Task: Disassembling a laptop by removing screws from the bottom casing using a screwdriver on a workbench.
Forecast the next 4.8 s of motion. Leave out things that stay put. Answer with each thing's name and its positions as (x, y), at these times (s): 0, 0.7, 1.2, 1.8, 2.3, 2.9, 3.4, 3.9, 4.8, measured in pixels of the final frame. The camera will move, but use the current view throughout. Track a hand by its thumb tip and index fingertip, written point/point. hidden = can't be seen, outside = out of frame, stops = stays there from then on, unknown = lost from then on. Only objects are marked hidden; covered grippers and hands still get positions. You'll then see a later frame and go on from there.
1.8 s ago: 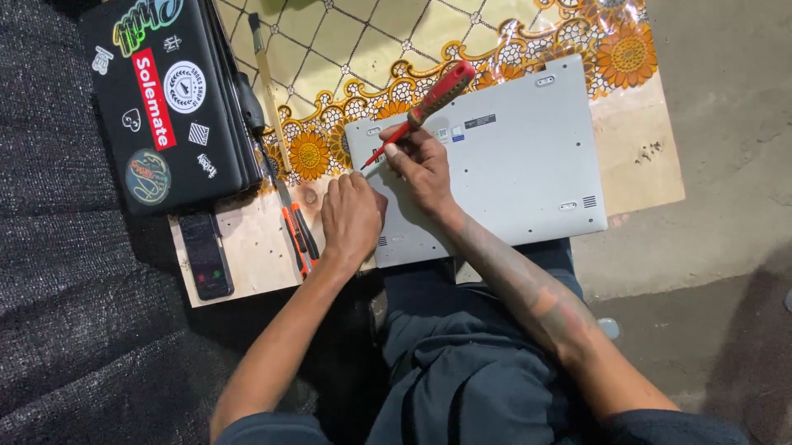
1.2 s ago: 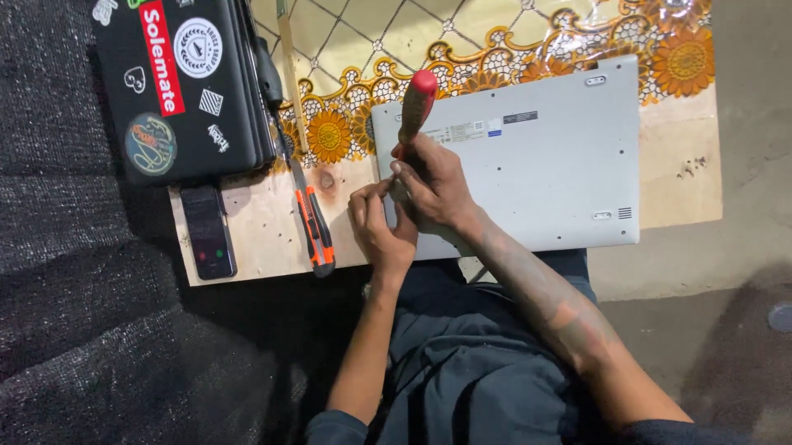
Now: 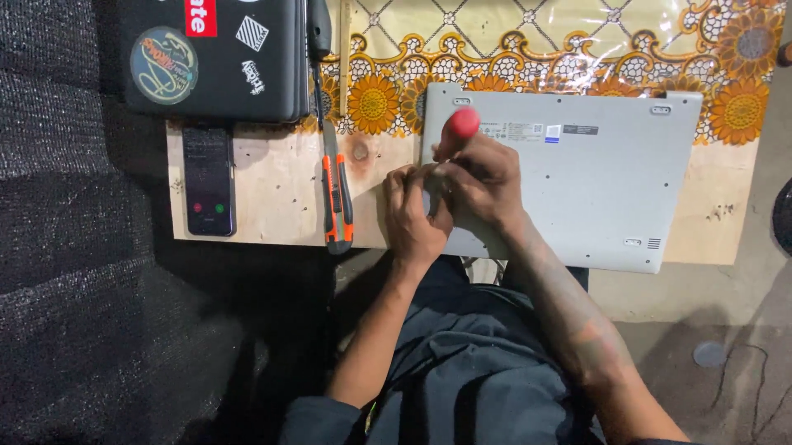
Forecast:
red and brown screwdriver: (454, 136) (448, 135) (494, 116) (539, 120) (538, 117) (538, 118) (555, 123) (579, 269) (520, 280)
left hand: (440, 187)/(434, 168) (438, 187)/(433, 166) (437, 189)/(436, 166) (434, 167)/(432, 170) (383, 170)/(381, 169) (374, 172)/(376, 164) (371, 180)/(374, 168) (486, 260)/(484, 234) (487, 266)/(494, 239)
right hand: (432, 165)/(442, 167) (436, 165)/(434, 169) (453, 151)/(448, 142) (482, 132)/(478, 125) (484, 128)/(478, 119) (481, 130)/(478, 121) (497, 130)/(494, 119) (515, 258)/(520, 252) (495, 274)/(492, 267)

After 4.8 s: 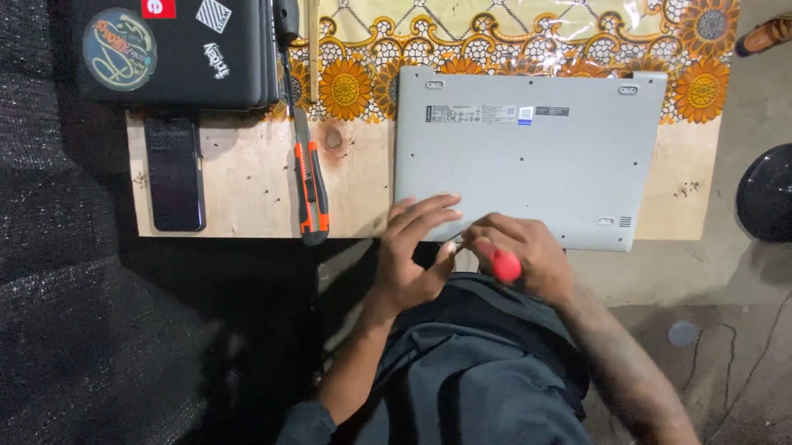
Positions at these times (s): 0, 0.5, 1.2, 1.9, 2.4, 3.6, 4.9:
red and brown screwdriver: (495, 258) (495, 255) (496, 249) (494, 279) (498, 244) (496, 250) (469, 254)
left hand: (461, 245)/(467, 218) (506, 301)/(522, 288) (516, 281)/(498, 256) (504, 302)/(503, 294) (495, 272)/(524, 266) (524, 291)/(511, 261) (503, 280)/(498, 242)
right hand: (471, 254)/(468, 248) (484, 261)/(480, 251) (479, 257)/(482, 246) (479, 253)/(477, 257) (495, 252)/(463, 242) (475, 245)/(463, 243) (466, 252)/(458, 245)

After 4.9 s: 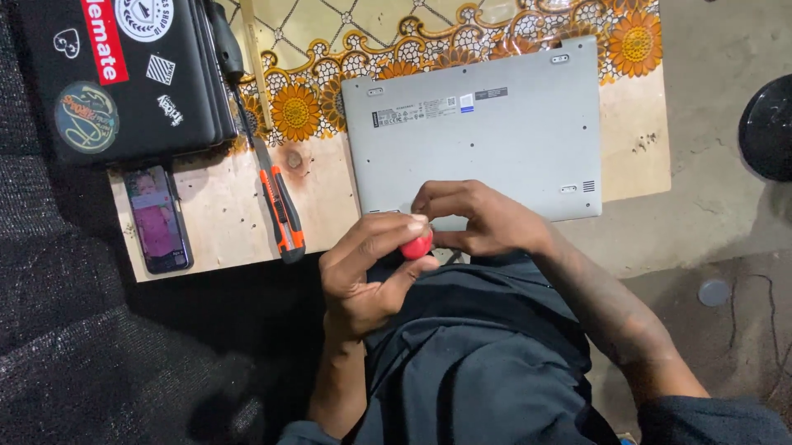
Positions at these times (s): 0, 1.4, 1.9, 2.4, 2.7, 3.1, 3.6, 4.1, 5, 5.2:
red and brown screwdriver: (416, 242) (526, 148) (538, 152) (571, 145) (555, 143) (530, 134) (492, 125) (502, 114) (504, 134) (495, 136)
left hand: (441, 259)/(426, 224) (419, 205)/(425, 191) (390, 198)/(393, 192) (320, 187)/(323, 179) (319, 190)/(320, 180) (321, 189)/(322, 181) (315, 189)/(315, 176) (300, 176)/(305, 164) (516, 144)/(510, 111) (517, 141)/(518, 98)
right hand: (422, 242)/(413, 236) (485, 169)/(483, 156) (494, 170)/(496, 156) (523, 143)/(528, 130) (509, 141)/(516, 129) (496, 134)/(495, 133) (482, 129)/(481, 147) (479, 132)/(482, 140) (513, 154)/(486, 150) (488, 147)/(479, 143)

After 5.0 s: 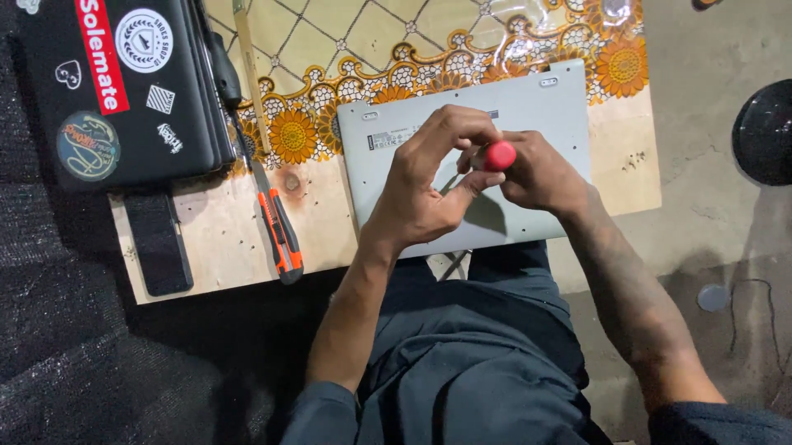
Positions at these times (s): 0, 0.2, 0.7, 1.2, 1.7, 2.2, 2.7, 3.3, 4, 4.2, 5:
red and brown screwdriver: (494, 157) (485, 159) (483, 151) (475, 141) (486, 144) (501, 149) (494, 143) (497, 139) (514, 123) (526, 126) (564, 107)
left hand: (503, 171)/(497, 141) (505, 167)/(504, 129) (485, 170)/(487, 139) (469, 158)/(482, 141) (484, 157)/(478, 132) (479, 157)/(488, 133) (494, 159)/(491, 139) (487, 156)/(484, 136) (449, 172)/(451, 158) (458, 180)/(459, 164) (470, 167)/(460, 169)
right hand: (505, 172)/(478, 170) (479, 168)/(470, 164) (466, 164)/(467, 164) (467, 165)/(475, 156) (469, 164)/(473, 156) (478, 164)/(474, 165) (470, 163)/(471, 163) (473, 162)/(473, 164) (480, 156)/(475, 144) (484, 153)/(478, 141) (512, 139)/(518, 119)

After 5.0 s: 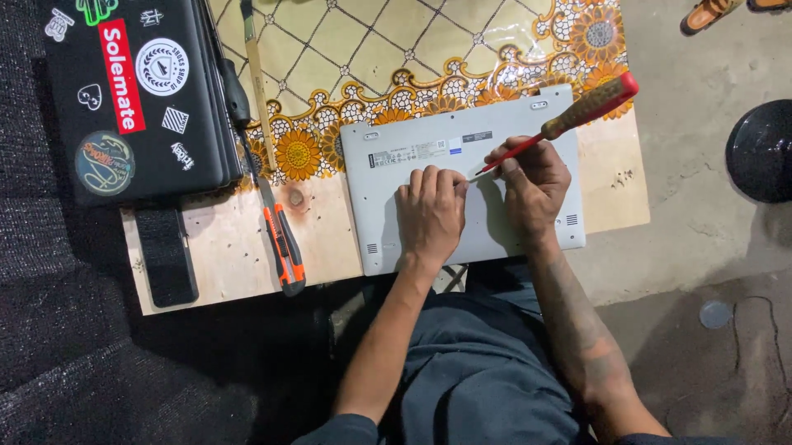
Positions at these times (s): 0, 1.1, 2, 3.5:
left hand: (466, 184)/(458, 186) (409, 204)/(409, 213) (309, 227)/(310, 224) (313, 215)/(310, 215)

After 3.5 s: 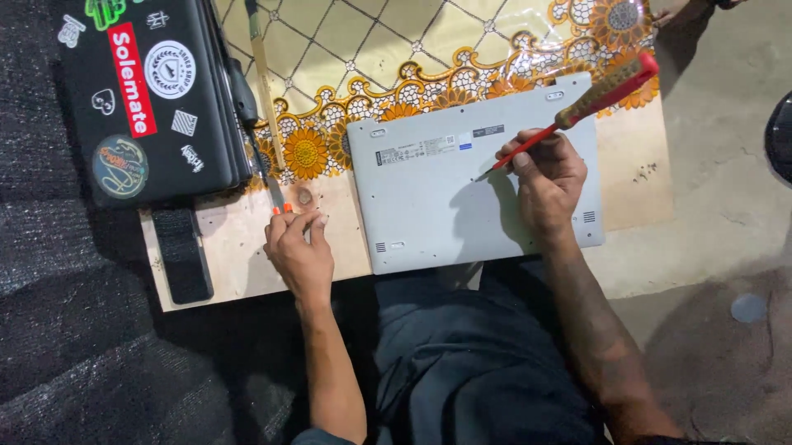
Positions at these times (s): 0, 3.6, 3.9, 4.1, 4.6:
red and brown screwdriver: (567, 119) (581, 277) (574, 276) (571, 276) (582, 259)
right hand: (516, 153)/(521, 134) (551, 251)/(550, 255) (546, 253)/(545, 254) (546, 261)/(542, 251) (545, 267)/(563, 233)

